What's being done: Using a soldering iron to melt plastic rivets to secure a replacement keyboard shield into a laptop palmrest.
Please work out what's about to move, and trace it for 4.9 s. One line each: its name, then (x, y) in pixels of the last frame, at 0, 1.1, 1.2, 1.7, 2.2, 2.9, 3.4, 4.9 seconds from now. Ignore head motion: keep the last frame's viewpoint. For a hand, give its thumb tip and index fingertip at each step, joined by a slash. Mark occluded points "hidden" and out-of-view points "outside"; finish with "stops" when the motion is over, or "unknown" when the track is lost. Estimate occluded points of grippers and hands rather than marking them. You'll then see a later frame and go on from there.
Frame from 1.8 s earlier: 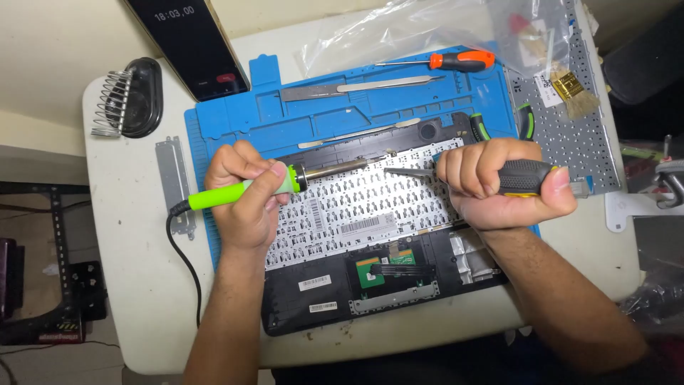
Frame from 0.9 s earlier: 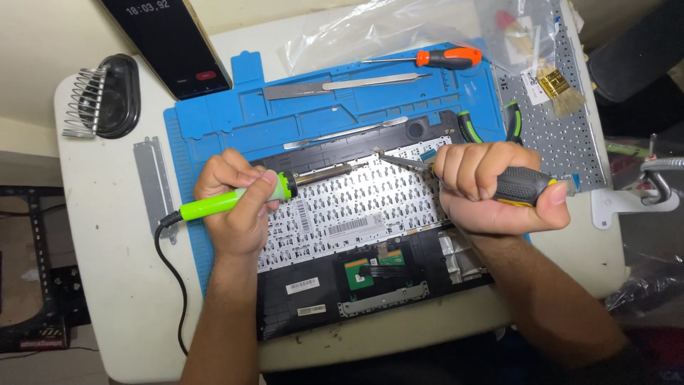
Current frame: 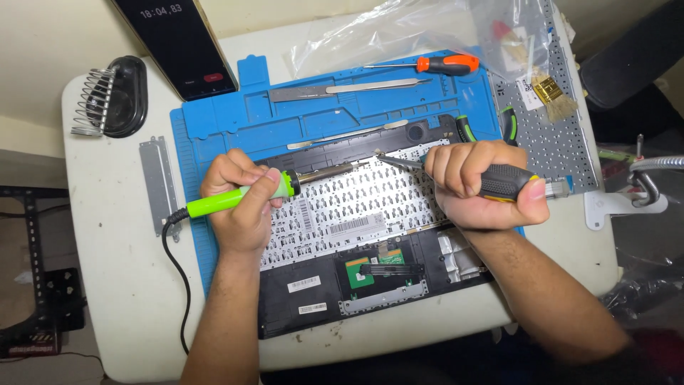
green soldering iron: (282, 185) (297, 189) (297, 188) (301, 188) (303, 189) (303, 190) (300, 187) (249, 195)
left hand: (270, 173)/(252, 191) (292, 179)/(274, 192) (294, 179)/(276, 192) (297, 178)/(279, 191) (300, 179)/(280, 194) (297, 179)/(280, 194) (294, 176)/(274, 193) (236, 184)/(212, 201)
right hand: (540, 183)/(473, 196) (533, 167)/(474, 188) (534, 167)/(475, 188) (533, 172)/(474, 191) (532, 177)/(474, 193) (536, 171)/(478, 190) (539, 170)/(478, 188) (548, 172)/(480, 198)

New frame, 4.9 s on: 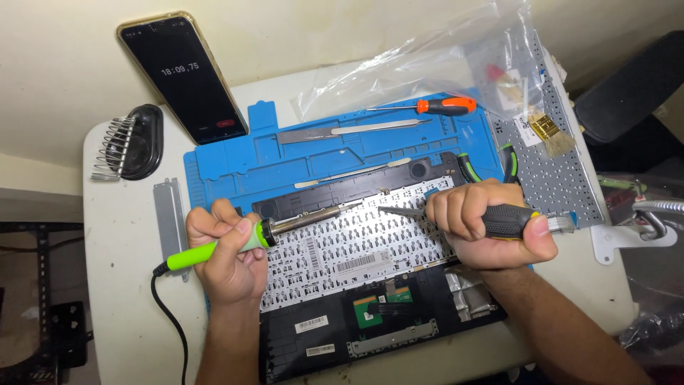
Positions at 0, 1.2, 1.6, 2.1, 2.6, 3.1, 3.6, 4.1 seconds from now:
green soldering iron: (255, 235) (261, 235) (263, 238) (276, 236) (286, 235) (305, 235) (308, 234) (313, 241)
metal file with black and yellow handle: (494, 220) (499, 216) (515, 221) (505, 216) (499, 215) stops
left hand: (243, 226)/(219, 242) (249, 225)/(226, 241) (252, 226)/(231, 241) (266, 225)/(244, 238) (276, 223)/(255, 239) (300, 225)/(281, 239) (302, 223)/(283, 237) (309, 230)/(292, 248)
right hand: (546, 217)/(482, 239) (541, 212)/(483, 227) (569, 221)/(502, 234) (552, 211)/(492, 230) (544, 208)/(486, 230) (541, 207)/(487, 231) (542, 213)/(484, 232) (543, 215)/(486, 232)

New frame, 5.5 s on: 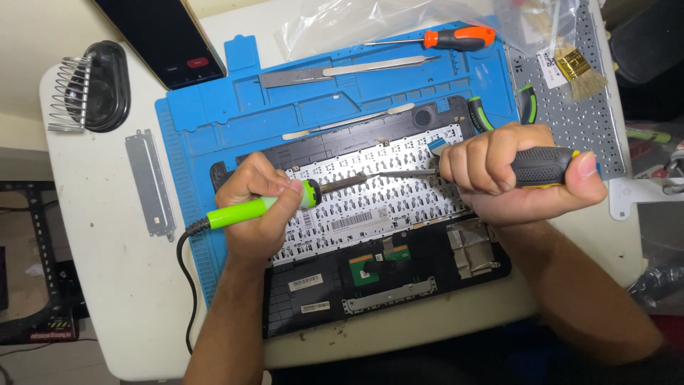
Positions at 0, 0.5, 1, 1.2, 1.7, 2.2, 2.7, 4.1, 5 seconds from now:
green soldering iron: (303, 195) (302, 194) (288, 195) (272, 198) (261, 199) (261, 199) (257, 200) (242, 170) (248, 192)
metal file with black and yellow handle: (520, 168) (521, 167) (523, 168) (524, 168) (524, 170) (523, 167) (523, 166) (537, 160) (530, 159)
left hand: (297, 182)/(278, 200) (294, 182)/(275, 200) (280, 183)/(258, 199) (259, 187)/(237, 203) (250, 189)/(227, 205) (250, 188)/(227, 204) (246, 188)/(222, 204) (225, 184)/(211, 177) (231, 189)/(211, 198)
right hand: (584, 158)/(507, 183) (585, 159)/(508, 182) (586, 158)/(509, 184) (587, 160)/(508, 186) (584, 162)/(506, 189) (586, 160)/(506, 187) (587, 156)/(509, 184) (616, 151)/(521, 176) (598, 153)/(515, 178)

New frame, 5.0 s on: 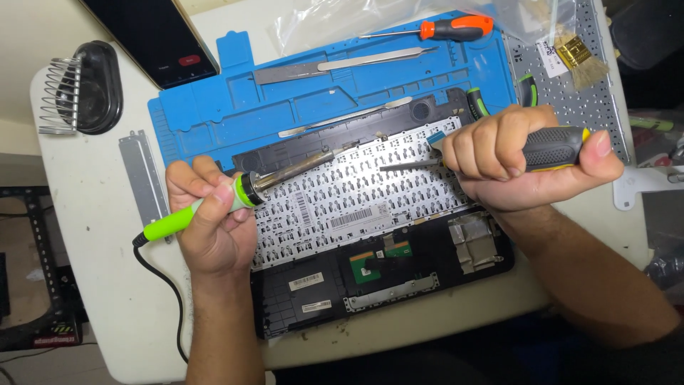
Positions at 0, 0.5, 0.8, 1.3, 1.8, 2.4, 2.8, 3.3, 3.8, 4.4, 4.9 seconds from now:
green soldering iron: (243, 191) (246, 193) (247, 193) (275, 194) (299, 204) stops
metal file with black and yellow handle: (531, 149) (531, 149) (528, 149) (518, 160) (519, 157) (520, 160) (521, 158) stops
left hand: (226, 188)/(205, 199) (228, 188)/(206, 203) (230, 187)/(206, 204) (272, 191)/(246, 202) (303, 209)/(281, 215) (307, 210)/(286, 217) (306, 206)/(286, 215) stops
right hand: (602, 140)/(516, 170) (602, 143)/(517, 171) (598, 138)/(513, 168) (584, 153)/(503, 180) (587, 147)/(503, 177) (585, 154)/(506, 181) (586, 150)/(507, 178) (591, 148)/(509, 177) stops

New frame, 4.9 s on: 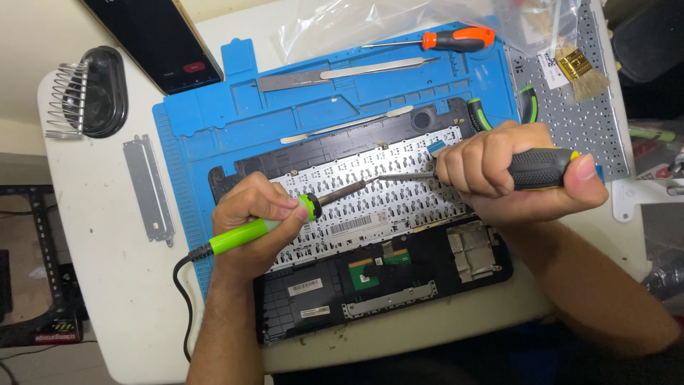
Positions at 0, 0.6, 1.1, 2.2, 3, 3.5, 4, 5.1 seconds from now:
green soldering iron: (303, 209) (275, 209) (229, 213) (227, 211) (223, 212) (235, 213) (277, 198) (256, 200)
metal file with black and yellow handle: (518, 169) (522, 169) (526, 168) (524, 168) (521, 165) (521, 167) (515, 172) (526, 144)
left hand: (305, 210)/(286, 222) (267, 212)/(244, 216) (211, 211)/(198, 219) (210, 209)/(196, 220) (207, 209)/(190, 220) (221, 209)/(200, 222) (274, 197)/(254, 202) (253, 205)/(236, 199)
right hand: (582, 165)/(508, 190) (590, 163)/(510, 190) (589, 162)/(512, 187) (587, 161)/(509, 187) (584, 155)/(508, 183) (583, 158)/(507, 184) (580, 166)/(503, 190) (595, 123)/(511, 166)

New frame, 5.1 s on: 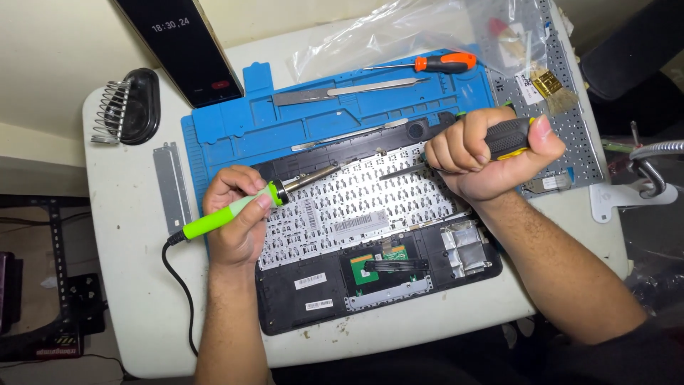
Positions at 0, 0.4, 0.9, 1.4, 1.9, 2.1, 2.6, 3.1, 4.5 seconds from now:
green soldering iron: (268, 195) (270, 197) (267, 184) (297, 196) (306, 199) (308, 198) (311, 200) (314, 203) (308, 201)
metal file with black and yellow handle: (494, 139) (490, 148) (479, 151) (475, 151) (475, 148) (474, 148) (475, 150) (476, 148) (479, 143)
left hand: (265, 199)/(251, 194) (267, 200)/(252, 198) (258, 194)/(255, 179) (294, 187)/(273, 197) (308, 195)/(290, 205) (311, 193)/(291, 205) (313, 195)/(295, 207) (317, 195)/(297, 212) (308, 195)/(290, 208)
right hand: (542, 119)/(485, 160) (539, 134)/(483, 168) (520, 138)/(474, 170) (515, 138)/(468, 173) (514, 131)/(470, 168) (512, 134)/(471, 169) (514, 135)/(472, 170) (516, 131)/(473, 167) (525, 124)/(477, 163)

